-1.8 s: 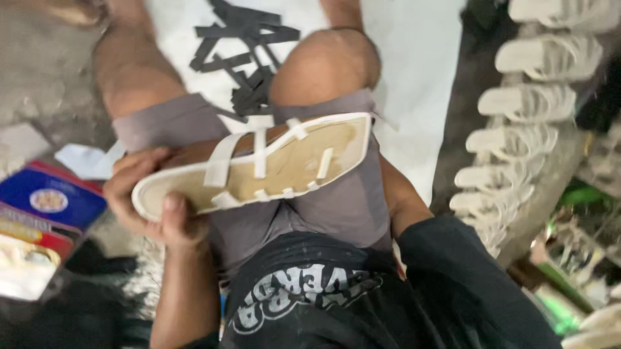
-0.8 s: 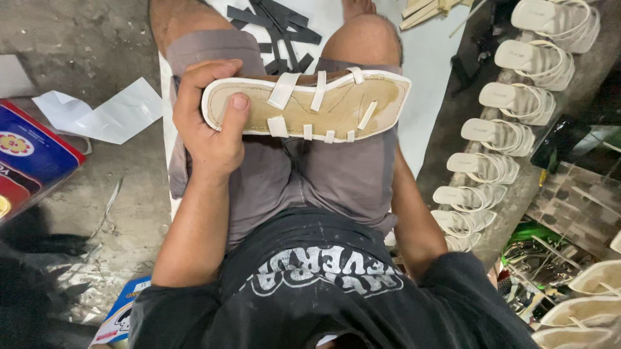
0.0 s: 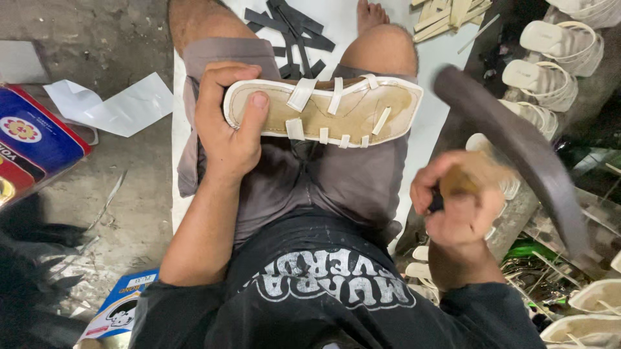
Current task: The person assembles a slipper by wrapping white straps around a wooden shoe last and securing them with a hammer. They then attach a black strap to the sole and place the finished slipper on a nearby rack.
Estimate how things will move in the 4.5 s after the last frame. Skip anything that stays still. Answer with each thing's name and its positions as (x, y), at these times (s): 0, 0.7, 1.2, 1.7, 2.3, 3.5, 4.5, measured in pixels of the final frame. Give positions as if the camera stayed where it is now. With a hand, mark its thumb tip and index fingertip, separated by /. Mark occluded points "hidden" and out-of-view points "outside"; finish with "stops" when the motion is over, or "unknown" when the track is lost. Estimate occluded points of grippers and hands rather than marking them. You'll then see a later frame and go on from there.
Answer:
white strappy slipper: (323, 111) (318, 100) (321, 104) (319, 100) (327, 97) (325, 104) (319, 116)
hammer: (495, 160) (440, 123) (465, 232) (408, 169) (383, 162) (434, 193) (442, 174)
left hand: (262, 89)/(250, 73) (257, 85)/(246, 71) (257, 83)/(248, 71) (256, 76)/(246, 67) (265, 78)/(255, 70) (262, 86)/(251, 70) (259, 86)/(247, 73)
right hand: (443, 184)/(429, 161) (428, 172)/(412, 164) (419, 221)/(403, 207) (394, 201)/(386, 195) (378, 200)/(373, 191) (378, 202)/(382, 184) (422, 195)/(392, 186)

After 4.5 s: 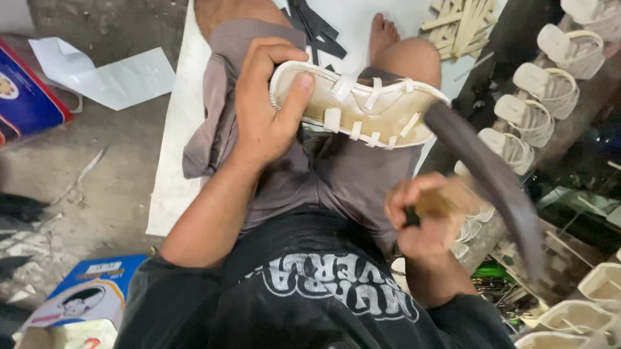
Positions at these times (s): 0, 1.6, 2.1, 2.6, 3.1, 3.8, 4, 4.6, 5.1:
white strappy slipper: (359, 107) (343, 98) (232, 151) (258, 150) (359, 98) (367, 101) (366, 105) (362, 99) (379, 104)
wooden shoe last: hidden hidden (236, 114) (258, 118) (343, 66) (363, 74) (367, 80) (365, 76) (383, 83)
hammer: (466, 184) (522, 125) hidden hidden hidden hidden hidden (411, 143) (376, 142)
black strip: hidden hidden hidden hidden (425, 125) (373, 116) (365, 120) (361, 112) (378, 119)
left hand: (309, 63)/(298, 48) (262, 53)/(263, 36) (120, 39)/(158, 38) (165, 36)/(194, 45) (297, 60)/(284, 45) (307, 93)/(296, 49) (322, 93)/(299, 54) (340, 87)/(304, 40) (374, 101)/(320, 43)
right hand: (445, 201)/(411, 189) (501, 117)/(484, 112) unknown

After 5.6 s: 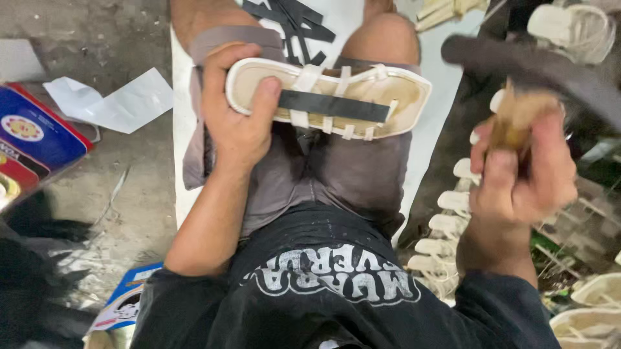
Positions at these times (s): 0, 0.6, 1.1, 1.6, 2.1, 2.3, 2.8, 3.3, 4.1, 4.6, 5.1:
white strappy slipper: (328, 99) (309, 99) (304, 102) (329, 117) (264, 116) (196, 88) (173, 84) (120, 79) outside hidden hidden
wooden shoe last: (332, 71) (315, 78) (302, 83) (316, 99) (287, 194) (194, 110) (199, 121) (291, 196) (381, 179) stops
hammer: (519, 102) (398, 144) (443, 163) (451, 120) hidden hidden hidden hidden (414, 137) stops
black strip: (333, 107) (310, 105) (311, 109) (333, 129) hidden hidden hidden hidden hidden hidden hidden
left hand: (272, 84)/(248, 60) (262, 84)/(242, 64) (252, 85)/(234, 73) (290, 116)/(277, 93) (273, 216)/(253, 64) (126, 99)/(233, 46) (120, 122)/(196, 50) (38, 145)/(159, 49) (189, 85)/(287, 69) (223, 82)/(291, 63) (253, 126)/(308, 106)
right hand: (498, 142)/(525, 108) (405, 166)/(395, 150) (429, 177)/(432, 164) (430, 138)/(461, 123) (385, 107)/(389, 99) (424, 81)/(421, 77) (280, 181)/(282, 126) (358, 223)/(338, 182) (618, 70)/outside unknown

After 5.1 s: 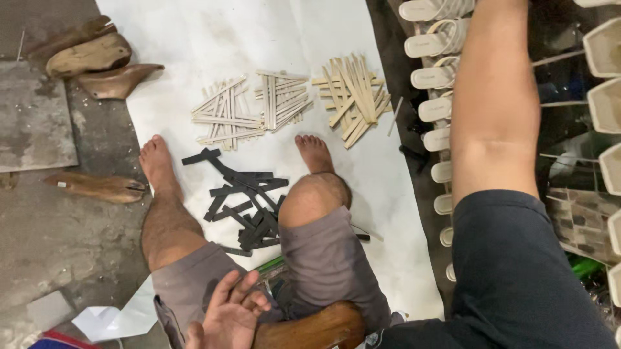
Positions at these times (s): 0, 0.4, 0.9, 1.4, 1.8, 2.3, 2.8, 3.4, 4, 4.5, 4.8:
wooden shoe last: (310, 330) (310, 330) (254, 336) (253, 269) (242, 270) (279, 316) (276, 330) (271, 291) (263, 266) stops
white sole with toe strap: hidden (305, 104) (33, 346) (160, 277) (189, 272) (238, 245) (243, 262) (275, 238) (261, 219) stops
wide white strap: hidden hidden hidden hidden hidden hidden hidden hidden hidden (333, 136) (362, 139)
left hand: (189, 324)/(235, 274) (253, 280)/(207, 256) outside/(49, 309) (133, 311)/(166, 255) (168, 297)/(208, 246) (216, 288)/(276, 272) (254, 309)/(239, 270) (253, 260)/(249, 244) (251, 249)/(243, 239) stops
right hand: outside (395, 133)/(400, 122) (308, 344)/(271, 327) (290, 303)/(285, 272) (282, 307)/(279, 276) (274, 243)/(270, 229) (281, 254)/(277, 244) (349, 131)/(349, 130) (368, 122)/(370, 118) (362, 131)/(361, 127) (361, 128)/(363, 125)

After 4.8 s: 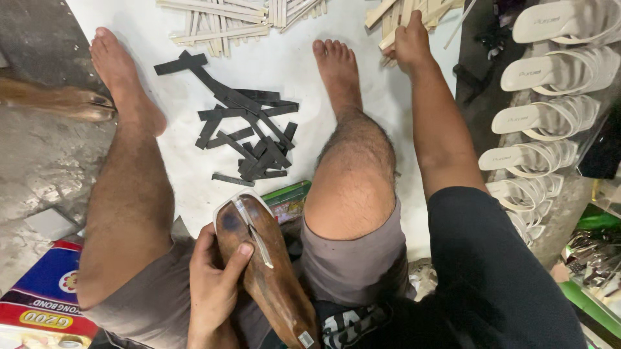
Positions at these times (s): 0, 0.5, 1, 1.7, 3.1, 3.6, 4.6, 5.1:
wooden shoe last: (266, 271) (274, 303) outside (295, 331) (307, 336) outside (261, 343) outside
white sole with toe strap: (249, 194) (241, 222) (202, 312) (251, 295) (259, 295) (231, 339) (248, 296) (244, 335)
wide white strap: (398, 44) (452, 41) outside outside outside outside outside outside
left hand: (248, 247)/(235, 225) (252, 276)/(240, 246) outside/(225, 297) outside outside/(261, 315) outside/(214, 309) outside/(230, 333) outside/(273, 303)
right hand: (400, 26)/(403, 18) (451, 68)/(430, 51) outside/(323, 343) (360, 320)/(360, 307) (348, 342)/(362, 324) (297, 341)/(300, 329) (306, 335)/(284, 315) outside/(276, 322)

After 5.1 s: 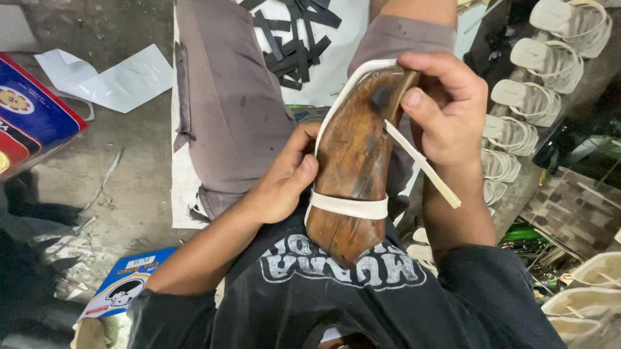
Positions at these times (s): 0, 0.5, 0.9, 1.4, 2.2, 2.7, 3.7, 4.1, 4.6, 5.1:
wooden shoe last: (357, 165) (361, 164) (369, 169) (360, 185) (368, 212) (367, 212) (373, 181) (390, 179) (336, 183) (330, 153)
white sole with toe strap: (338, 102) (347, 93) (356, 77) (352, 118) (361, 166) (360, 173) (349, 158) (367, 151) (336, 107) (337, 63)
wide white strap: (349, 207) (351, 201) (364, 202) (353, 221) (360, 240) (362, 238) (367, 209) (380, 210) (333, 217) (324, 177)
left hand: (315, 163)/(333, 131) (308, 153)/(346, 158) (406, 217)/(361, 149) (324, 149)/(313, 148) (342, 167)/(346, 167) (341, 178)/(346, 170) (370, 116)/(385, 90) (382, 118)/(387, 84) (355, 170)/(318, 95) (327, 140)/(316, 100)
right hand: (406, 93)/(405, 64) (429, 83)/(423, 56) (384, 67)/(386, 70) (414, 87)/(403, 91) (460, 123)/(422, 107) (471, 125)/(426, 102) (366, 99)/(358, 92) (430, 113)/(412, 104) (374, 89)/(373, 89) (473, 25)/(463, 20)

